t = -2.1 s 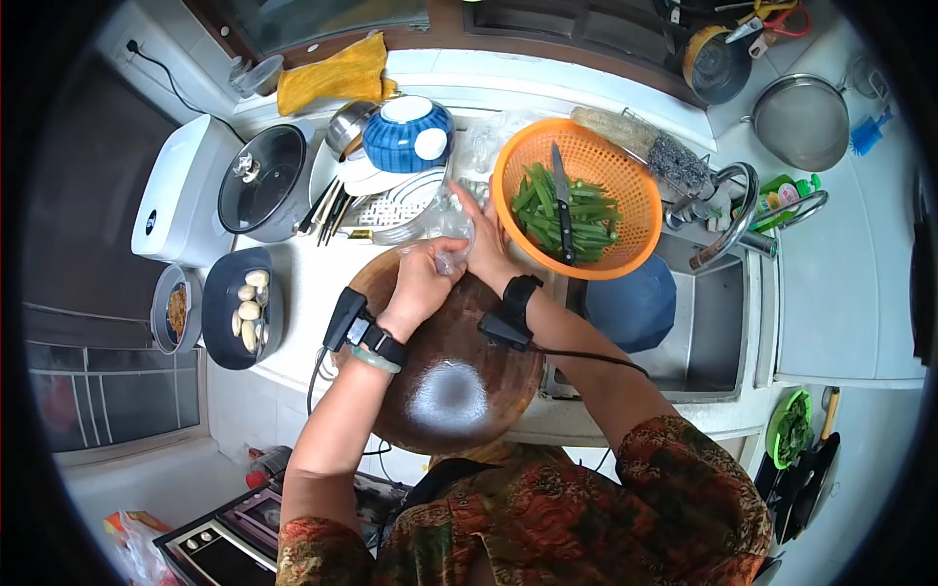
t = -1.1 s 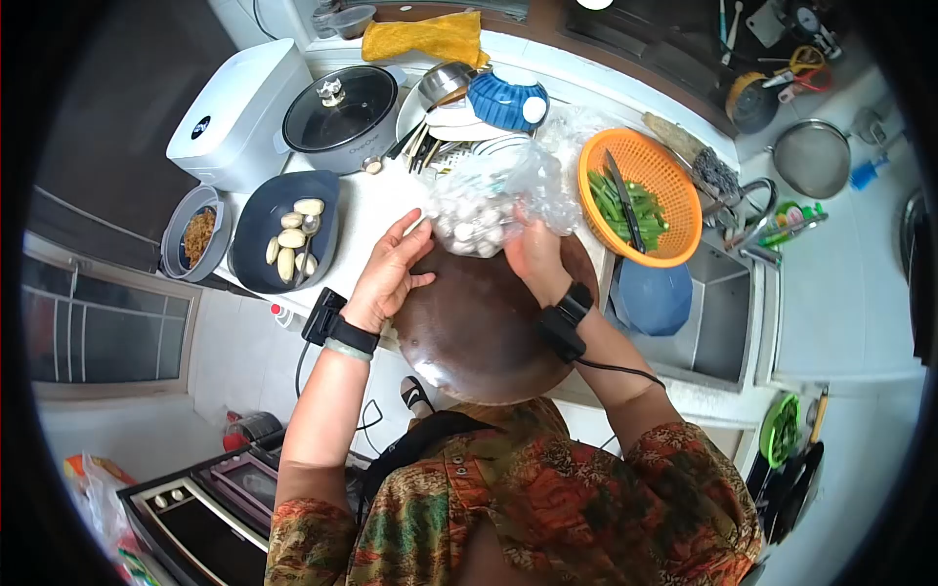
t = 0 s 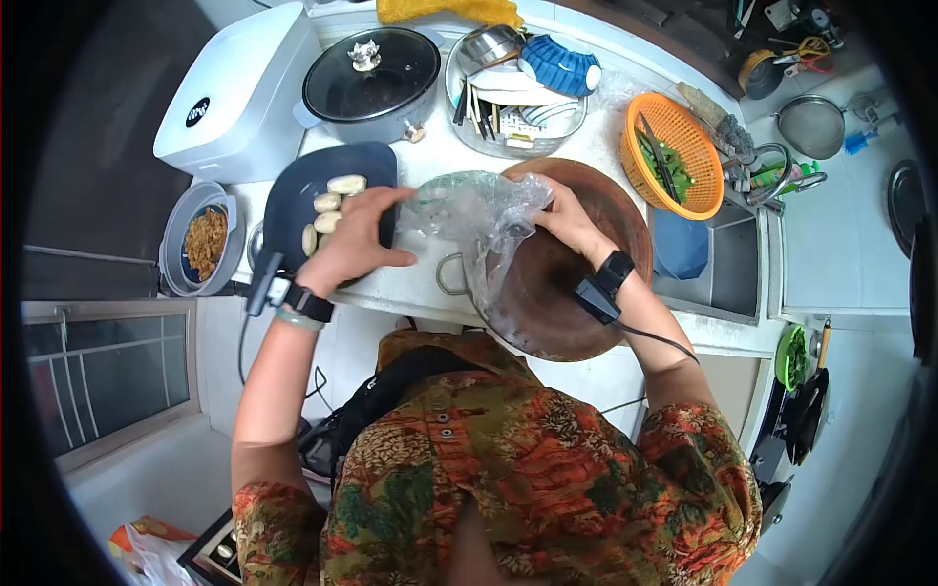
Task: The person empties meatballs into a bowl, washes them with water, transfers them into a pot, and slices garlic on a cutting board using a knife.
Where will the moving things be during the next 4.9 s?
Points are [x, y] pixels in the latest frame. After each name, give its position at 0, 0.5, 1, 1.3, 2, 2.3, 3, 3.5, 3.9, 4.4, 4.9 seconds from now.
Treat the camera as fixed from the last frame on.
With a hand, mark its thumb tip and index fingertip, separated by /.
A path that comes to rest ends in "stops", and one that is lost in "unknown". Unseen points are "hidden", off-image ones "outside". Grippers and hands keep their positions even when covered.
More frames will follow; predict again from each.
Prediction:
clear plastic bag: [469, 223] [426, 184] [426, 181] [424, 176] [427, 194] [437, 190] [434, 169] [427, 201] [502, 273] [632, 344] [740, 311]
glass pot lid: [371, 73] [375, 71] [362, 44] [294, 14] [253, 64] stops
large handful of white meatballs: hidden [420, 207] [419, 204] [415, 204] [423, 210] [430, 206] [415, 211] [433, 233] [518, 324] hidden hidden
left hand: [407, 249]/[413, 194] [371, 46]/[349, 32] [355, 16]/[335, 18] outside [246, 42]/[240, 43] [277, 38]/[238, 26] [385, 145]/[461, 156] [408, 202]/[444, 201] [455, 236]/[499, 245] [614, 277]/[641, 288] [706, 290]/[715, 294]
right hand: [520, 214]/[511, 178] [440, 229]/[455, 142] [447, 219]/[466, 143] [446, 207]/[463, 133] [455, 179]/[448, 165] [451, 160]/[458, 160] [415, 80]/[415, 84] [457, 146]/[425, 139] [642, 237]/[587, 199] [753, 352]/[714, 311] [782, 324]/[771, 313]

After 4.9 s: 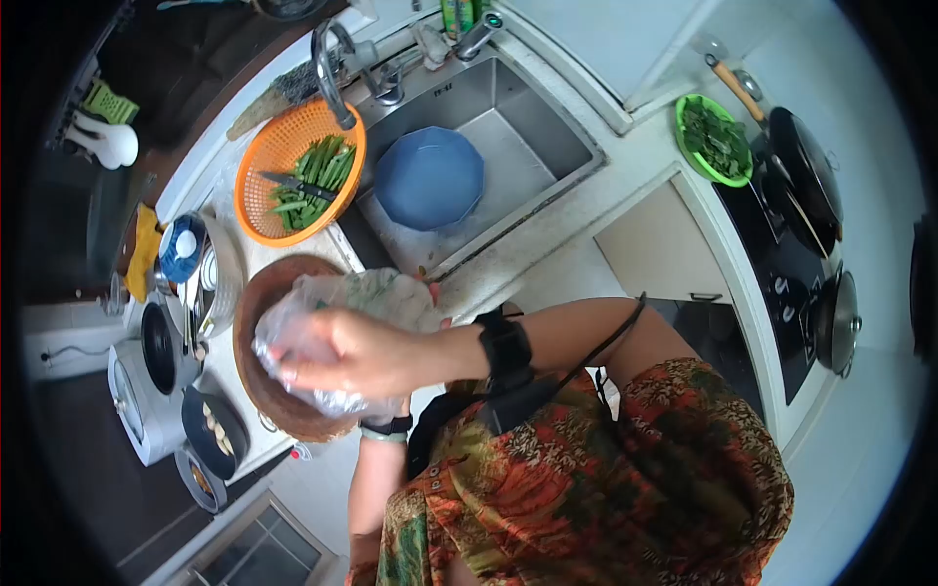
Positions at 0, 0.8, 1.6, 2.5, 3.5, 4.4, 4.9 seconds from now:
clear plastic bag: [359, 315] [413, 197] [417, 148] [413, 122] [398, 116] [415, 94] [416, 119]
large handful of white meatballs: hidden [431, 219] [443, 179] [438, 187] stops
left hand: [351, 302]/[389, 276] [394, 209]/[406, 190] [374, 169]/[393, 180] [374, 156]/[379, 154] [363, 117]/[370, 120] [378, 199]/[377, 198] [378, 200]/[386, 187]
right hand: [290, 369]/[281, 362] [444, 133]/[453, 139] [413, 133]/[416, 121] [404, 58]/[407, 54] [418, 129]/[387, 89] [431, 55]/[418, 50] [445, 68]/[429, 63]

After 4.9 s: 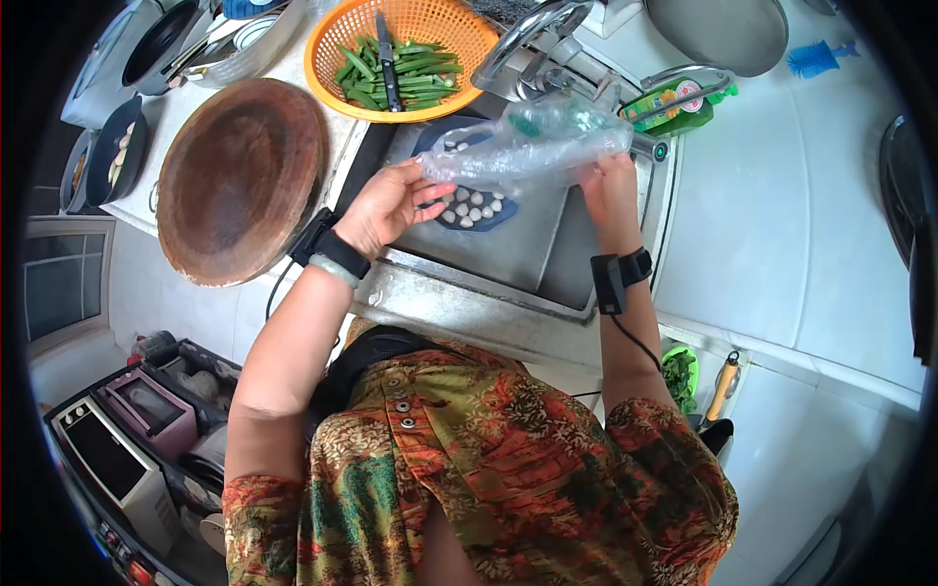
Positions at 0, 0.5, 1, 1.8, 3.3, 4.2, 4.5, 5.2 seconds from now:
clear plastic bag: [528, 146] [408, 202] [291, 408] [380, 503] hidden hidden hidden hidden
large handful of white meatballs: [469, 202] hidden hidden hidden [460, 166] [474, 159] [470, 167] [461, 176]
left hand: [422, 160]/[440, 158] [305, 228]/[312, 220] [312, 410]/[294, 383] [392, 509]/[382, 511] [427, 196]/[424, 187] [461, 179]/[451, 144] [454, 189]/[449, 175] [445, 194]/[438, 175]
right hand: [597, 144]/[593, 124] [512, 157]/[505, 131] [278, 435]/[257, 397] [303, 496]/[281, 477] [456, 208]/[433, 178] [469, 198]/[474, 153] [472, 203]/[465, 184] [473, 213]/[464, 186]

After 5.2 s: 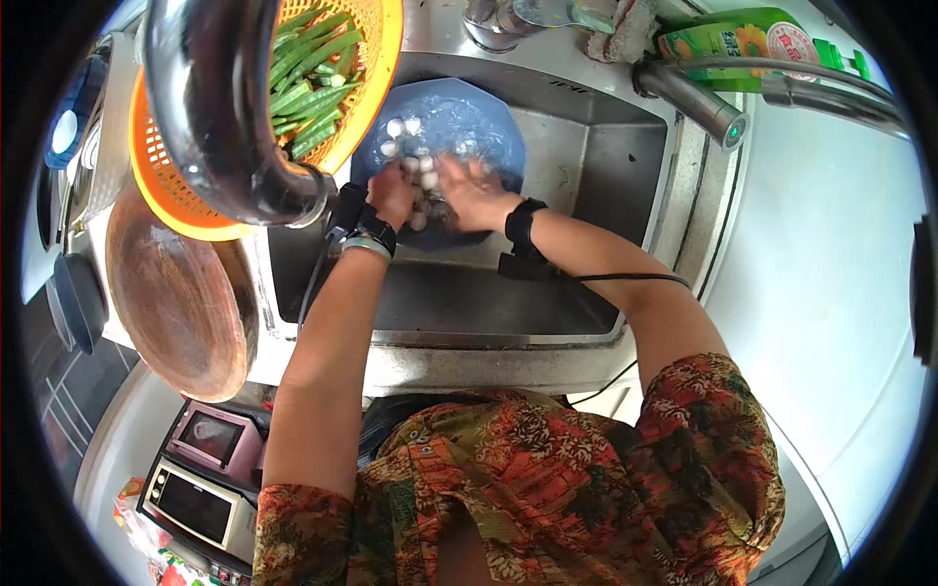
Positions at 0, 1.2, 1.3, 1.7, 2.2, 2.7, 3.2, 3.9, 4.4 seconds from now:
large handful of white meatballs: [425, 176] [434, 186] [437, 188] [443, 199] [439, 190] [436, 175] [429, 195] [429, 242] [234, 370]
left hand: [416, 187]/[403, 158] [404, 131]/[386, 112] [413, 130]/[401, 119] [424, 151]/[418, 169] [422, 154]/[436, 168] [392, 146]/[427, 150] [395, 174]/[432, 173] [357, 243]/[381, 232] [153, 412]/[161, 398]
right hand: [458, 208]/[437, 171] [428, 126]/[411, 102] [425, 125]/[417, 105] [446, 145]/[452, 145] [432, 148]/[428, 153] [428, 152]/[420, 144] [404, 195]/[405, 182] [374, 278]/[369, 255] [172, 447]/[160, 427]

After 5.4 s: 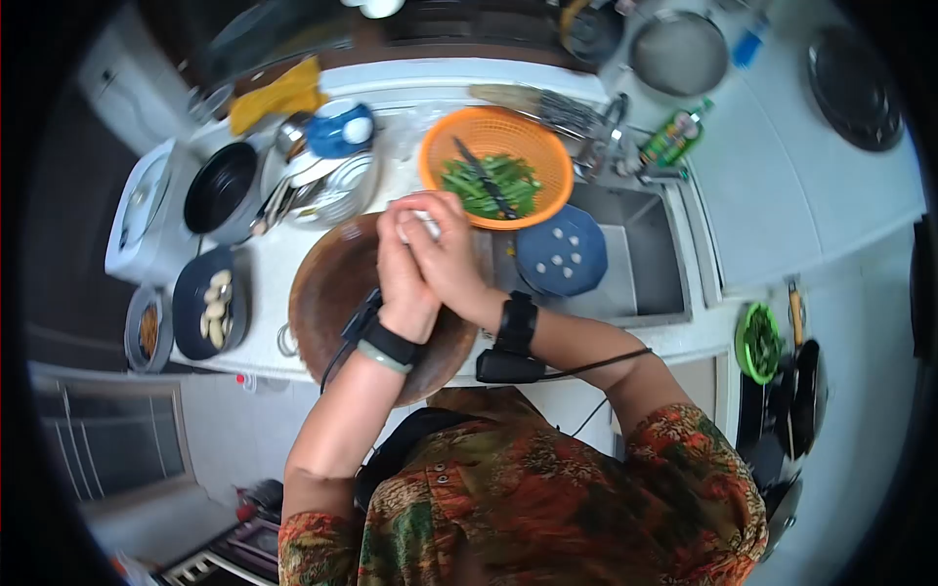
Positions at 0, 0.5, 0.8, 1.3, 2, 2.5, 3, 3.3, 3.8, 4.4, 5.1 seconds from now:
large handful of white meatballs: [422, 229] [452, 199] [408, 185] [235, 176] [230, 199] [225, 192] stops
small handful of white meatballs: [561, 258] [561, 258] [561, 258] [561, 258] [561, 258] [561, 258] [562, 269] [541, 289] [522, 256] [581, 247] [284, 264]
left hand: [383, 209]/[412, 200] [462, 158]/[481, 161] [372, 151]/[396, 148] [192, 162]/[206, 154] [178, 164]/[195, 166] [199, 225]/[211, 206] [240, 302]/[249, 284] [277, 299]/[284, 282] [300, 306]/[308, 289] [271, 310]/[271, 297] [149, 374]/[148, 363]
right hand: [407, 216]/[406, 207] [454, 168]/[450, 165] [388, 158]/[386, 153] [190, 166]/[192, 161] [181, 163]/[192, 173] [572, 262]/[575, 256] [561, 248]/[567, 237] [546, 288]/[540, 281] [518, 237]/[519, 239] [579, 253]/[575, 247] [284, 276]/[270, 256]

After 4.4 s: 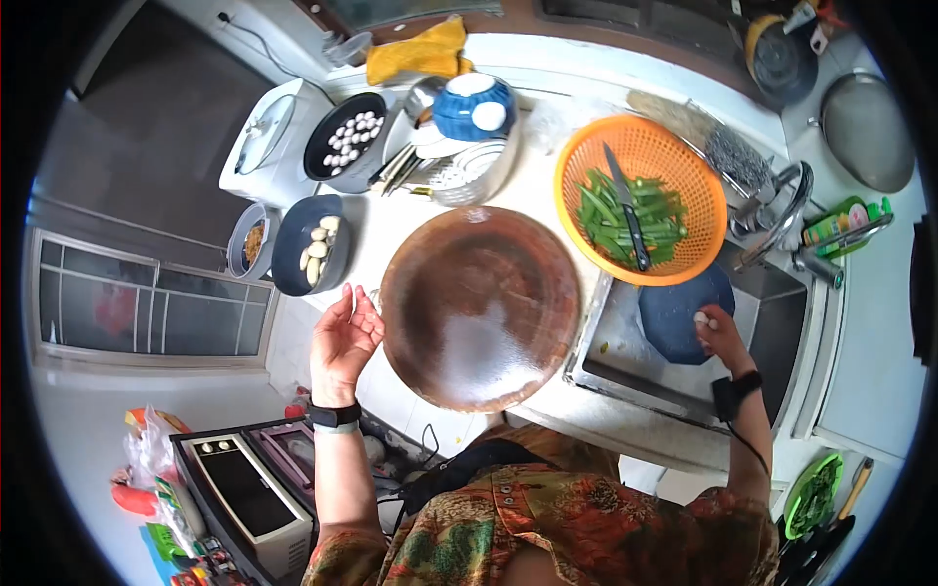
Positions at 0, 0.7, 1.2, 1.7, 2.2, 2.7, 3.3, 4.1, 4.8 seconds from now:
glass pot lid: [264, 132] [264, 132] [264, 132] [264, 132] [266, 135] [322, 89] [343, 135] stops
small handful of white meatballs: [705, 319] [364, 258] [328, 131] hidden hidden hidden hidden hidden hidden
left hand: [344, 296]/[348, 283] [231, 297]/[232, 288] [209, 311]/[209, 304] [194, 300]/[194, 294] [185, 303]/[183, 296] [186, 312]/[184, 305] [188, 303]/[186, 297] [198, 278]/[197, 271] [250, 265]/[254, 257]
right hand: [699, 328]/[699, 318] [358, 274]/[351, 247] [316, 140]/[322, 128] [327, 125]/[328, 104] [241, 138]/[253, 120] [291, 85]/[307, 70] [319, 130]/[331, 116] [261, 160]/[290, 128] [450, 450]/[462, 452]

